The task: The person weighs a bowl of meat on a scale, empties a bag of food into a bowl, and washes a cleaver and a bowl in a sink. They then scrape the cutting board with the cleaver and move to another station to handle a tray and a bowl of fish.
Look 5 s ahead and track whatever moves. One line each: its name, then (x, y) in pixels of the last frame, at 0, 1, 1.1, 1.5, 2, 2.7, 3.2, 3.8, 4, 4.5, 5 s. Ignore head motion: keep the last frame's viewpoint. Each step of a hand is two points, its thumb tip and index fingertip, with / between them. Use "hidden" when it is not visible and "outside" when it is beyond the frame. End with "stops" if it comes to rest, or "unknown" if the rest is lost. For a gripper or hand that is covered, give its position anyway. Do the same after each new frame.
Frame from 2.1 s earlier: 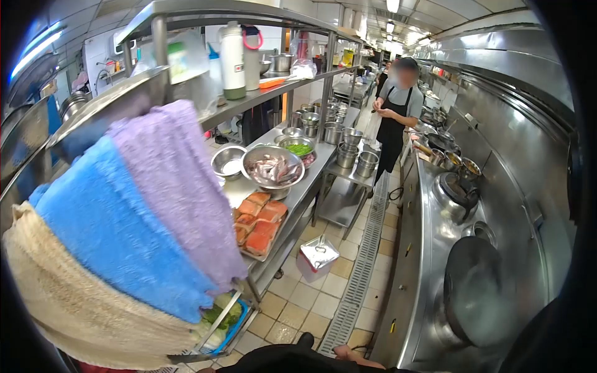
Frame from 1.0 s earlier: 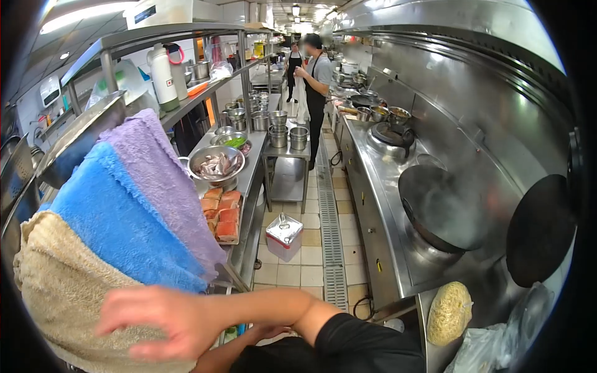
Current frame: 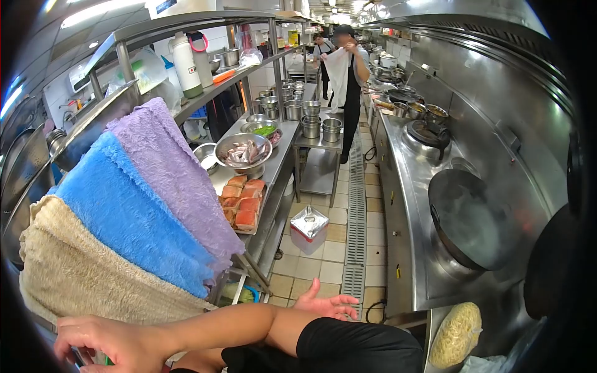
left hand: (315, 276)/(359, 298) (316, 283)/(359, 305) (319, 283)/(361, 305) (327, 285)/(366, 307) (324, 290)/(362, 311) (311, 286)/(350, 304) (296, 281)/(336, 298) (291, 279)/(332, 295) (289, 278)/(330, 292) (276, 286)/(314, 294) (202, 352)/(232, 343)

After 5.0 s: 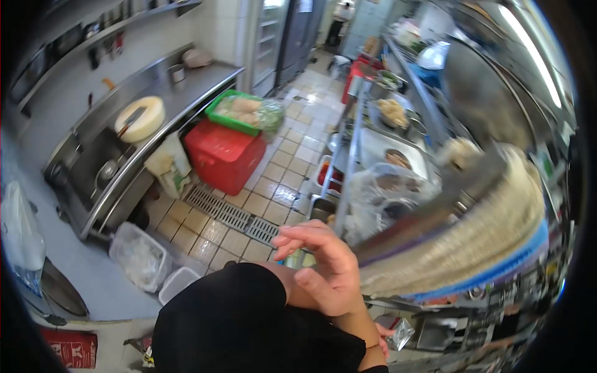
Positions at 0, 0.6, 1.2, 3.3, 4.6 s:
cleaver with wooden handle: (132, 117) (132, 117) (132, 117) (139, 102) (136, 99)
left hand: (370, 315)/(373, 336) (266, 207)/(278, 227) (148, 177)/(151, 181) (135, 107)/(133, 105) (134, 102)/(132, 105)
right hand: (294, 275)/(287, 229) (143, 102)/(144, 88) (237, 142)/(230, 148) (240, 214)/(245, 216) (155, 115)/(165, 109)

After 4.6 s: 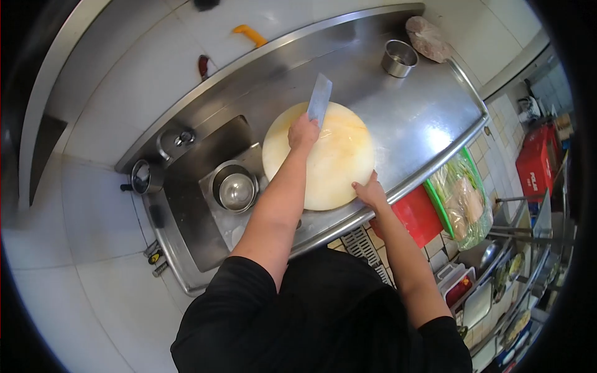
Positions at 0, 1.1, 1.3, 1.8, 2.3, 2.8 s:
cleaver with wooden handle: (318, 104) (221, 160) (280, 152) (314, 159) stops
left hand: (315, 121)/(308, 120) (224, 192)/(217, 180) (266, 184)/(268, 166) (305, 184)/(306, 168) (416, 226)/(412, 227) (417, 259)/(419, 257)
right hand: (355, 184)/(375, 170) (356, 186)/(371, 172) (362, 194)/(379, 180) (389, 280)/(395, 279) (406, 290)/(404, 293) (437, 311)/(433, 307)

